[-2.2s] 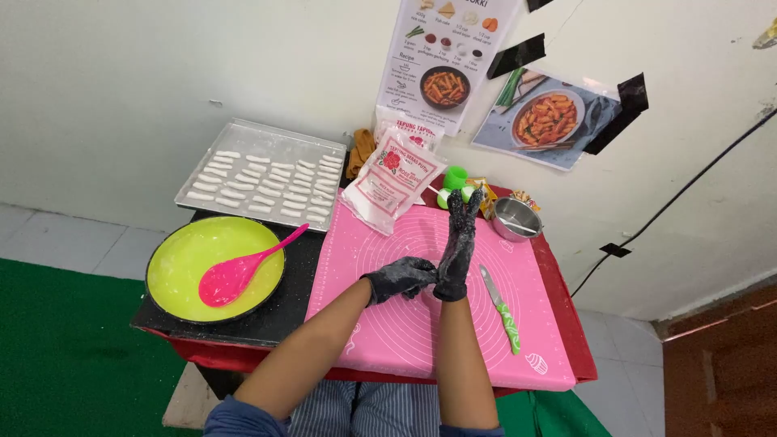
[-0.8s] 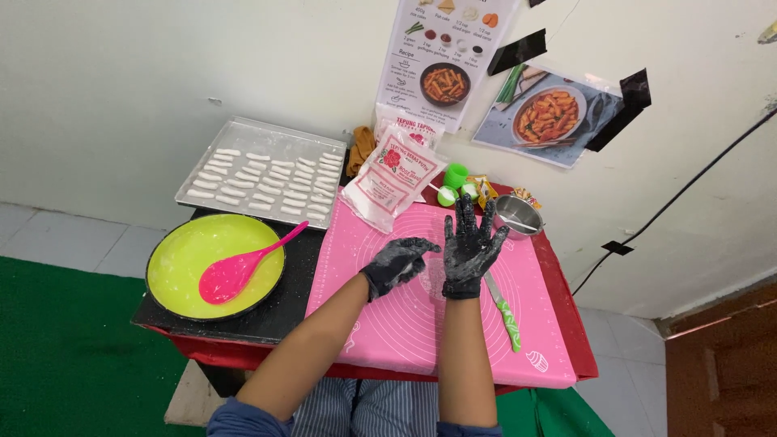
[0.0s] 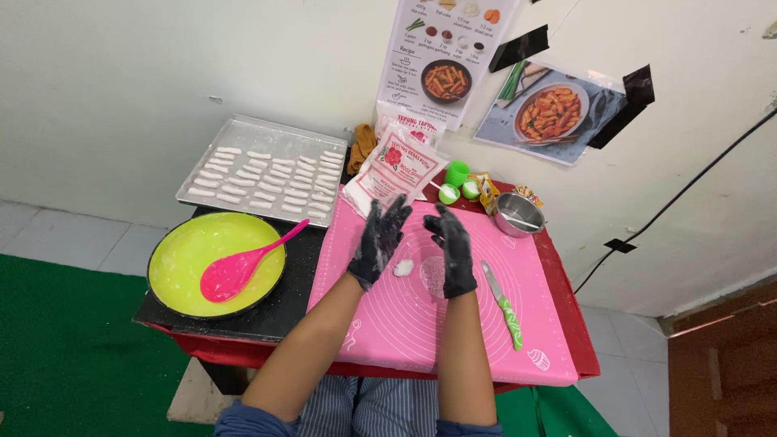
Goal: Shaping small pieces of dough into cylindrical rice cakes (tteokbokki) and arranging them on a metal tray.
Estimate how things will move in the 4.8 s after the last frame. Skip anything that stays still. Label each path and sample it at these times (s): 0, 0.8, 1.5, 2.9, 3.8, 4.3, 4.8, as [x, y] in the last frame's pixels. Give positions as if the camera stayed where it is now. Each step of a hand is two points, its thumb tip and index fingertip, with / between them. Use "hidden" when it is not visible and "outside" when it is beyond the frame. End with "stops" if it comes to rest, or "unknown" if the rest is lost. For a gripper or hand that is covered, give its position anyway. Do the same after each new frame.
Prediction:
piece of white dough: [403, 267] [409, 262] [435, 261] hidden hidden hidden hidden
left hand: [375, 200]/[400, 194] [356, 199]/[371, 188] [376, 208]/[383, 191] [390, 210]/[404, 219] [388, 208]/[405, 216] [380, 208]/[406, 217] [375, 214]/[402, 221]
right hand: [445, 216]/[439, 202] [401, 267]/[401, 255] [452, 275]/[438, 260] [429, 319]/[417, 286] [414, 234]/[423, 215] [423, 264]/[413, 232] [428, 333]/[424, 298]

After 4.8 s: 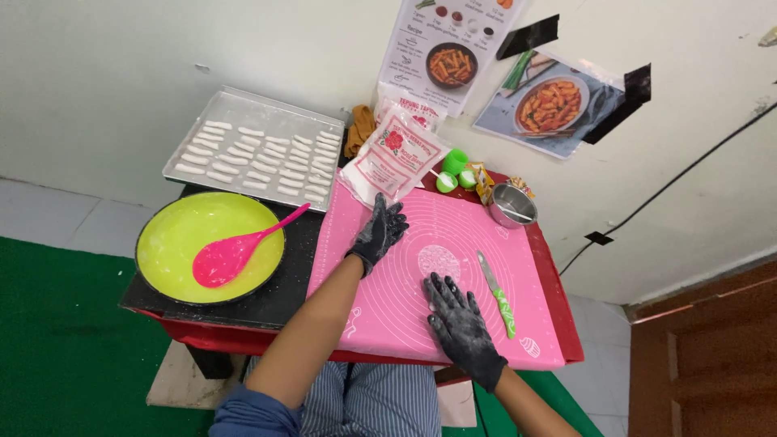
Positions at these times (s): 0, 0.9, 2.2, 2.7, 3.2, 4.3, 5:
piece of white dough: hidden hidden hidden [421, 254] [421, 255] [421, 264] [429, 280]
right hand: [430, 316]/[426, 282] [408, 223]/[413, 202] [417, 312]/[416, 279] [403, 221]/[410, 199] [408, 246]/[418, 208] [404, 266]/[403, 237] [402, 262]/[398, 236]

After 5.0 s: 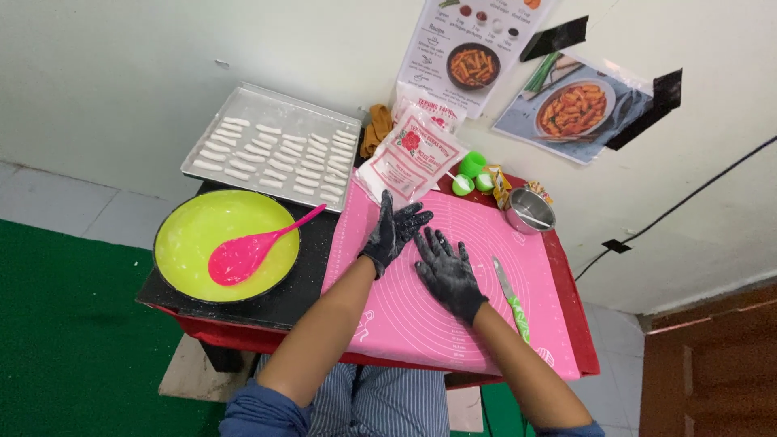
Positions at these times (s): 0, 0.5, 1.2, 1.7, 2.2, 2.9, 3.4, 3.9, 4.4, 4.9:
knife with green handle: [512, 299] [512, 299] [512, 299] [512, 299] [511, 295] [466, 297] [462, 299] [466, 297] [491, 281] [502, 280]
piece of white dough: [445, 284] [452, 299] [447, 265] [447, 265] [447, 265] [447, 265] [447, 265] [447, 265] [479, 256] [472, 249]
left hand: [384, 191]/[423, 202] [382, 189]/[422, 202] [380, 192]/[419, 200] [429, 210]/[453, 227] [444, 219]/[454, 241] [442, 216]/[454, 237] [443, 217]/[454, 234] [438, 215]/[453, 234] [435, 216]/[451, 232] [430, 225]/[450, 232]
right hand: [418, 265]/[415, 238] [475, 293]/[458, 264] [426, 220]/[429, 202] [522, 310]/[541, 292] [508, 303]/[518, 286] [464, 310]/[468, 287] [463, 310]/[467, 290] [465, 309]/[469, 287] [488, 293]/[499, 271] [498, 284]/[502, 271]

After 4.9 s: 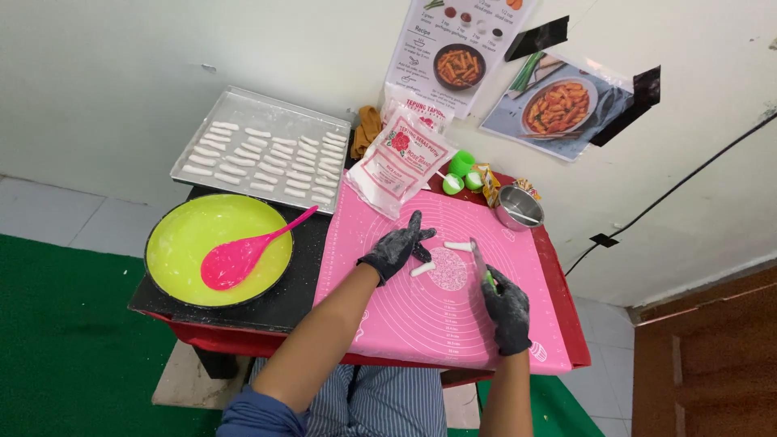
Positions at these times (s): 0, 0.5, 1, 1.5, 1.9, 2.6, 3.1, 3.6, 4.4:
knife with green handle: [487, 276] [524, 286] hidden hidden hidden hidden hidden [523, 276] [523, 276]
left hand: [415, 224]/[435, 230] [413, 216]/[433, 222] [416, 218]/[435, 221] [413, 216]/[431, 224] [421, 224]/[430, 240] [415, 263]/[426, 241] [420, 260]/[433, 240] [432, 266]/[434, 233] [430, 264]/[433, 232]
right hand: [483, 279]/[488, 267] [515, 290]/[523, 278] [515, 277]/[523, 263] [466, 252]/[463, 234] [466, 252]/[465, 240] [474, 249]/[472, 241] [479, 242]/[459, 222] [465, 246]/[450, 231] [462, 249]/[450, 233]

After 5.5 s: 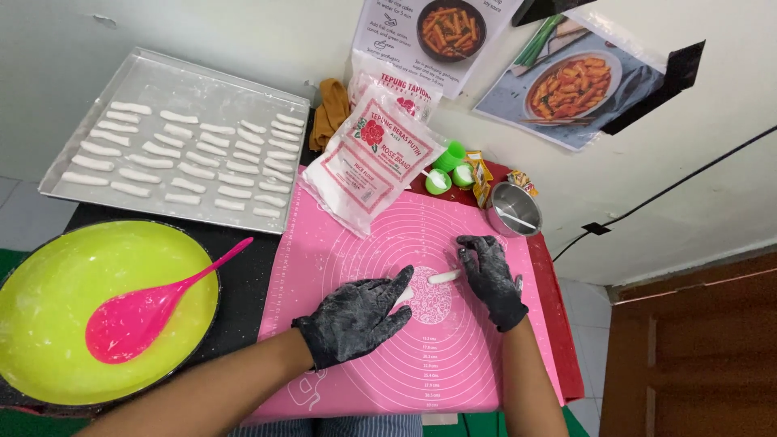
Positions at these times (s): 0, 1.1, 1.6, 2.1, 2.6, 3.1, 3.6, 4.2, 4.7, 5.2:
piece of white dough: [444, 277] [437, 281] [436, 266] [435, 254] [437, 272] [438, 294] [435, 276] [432, 258] [435, 258] [439, 256]
right hand: [464, 251]/[460, 238] [428, 264]/[427, 230] [422, 253]/[420, 223] [430, 202]/[431, 182] [423, 256]/[417, 227] [462, 319]/[450, 289] [424, 277]/[421, 244] [437, 220]/[427, 205] [449, 257]/[442, 235] [451, 259]/[442, 244]

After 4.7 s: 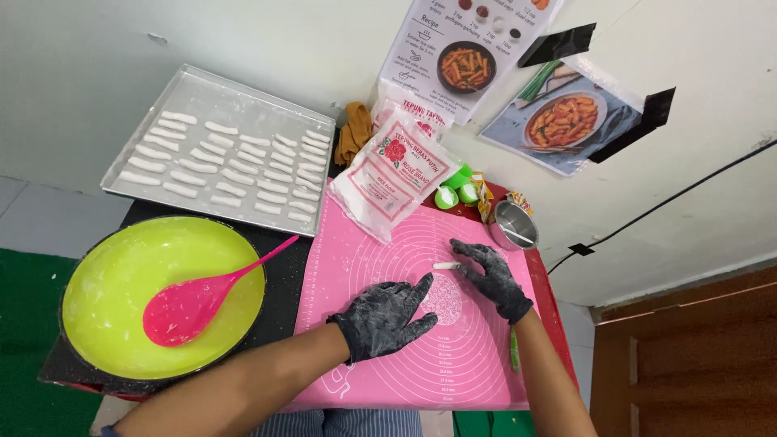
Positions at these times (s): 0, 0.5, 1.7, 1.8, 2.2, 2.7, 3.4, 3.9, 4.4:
piece of white dough: [447, 266] [449, 265] hidden hidden [458, 296] hidden hidden [463, 297] [457, 296]
right hand: [458, 266]/[452, 246] [459, 269]/[450, 255] [434, 284]/[430, 252] [437, 302]/[433, 266] [461, 353]/[462, 311] [431, 286]/[427, 253] [439, 310]/[438, 272] [466, 354]/[471, 313] [453, 325]/[459, 287]

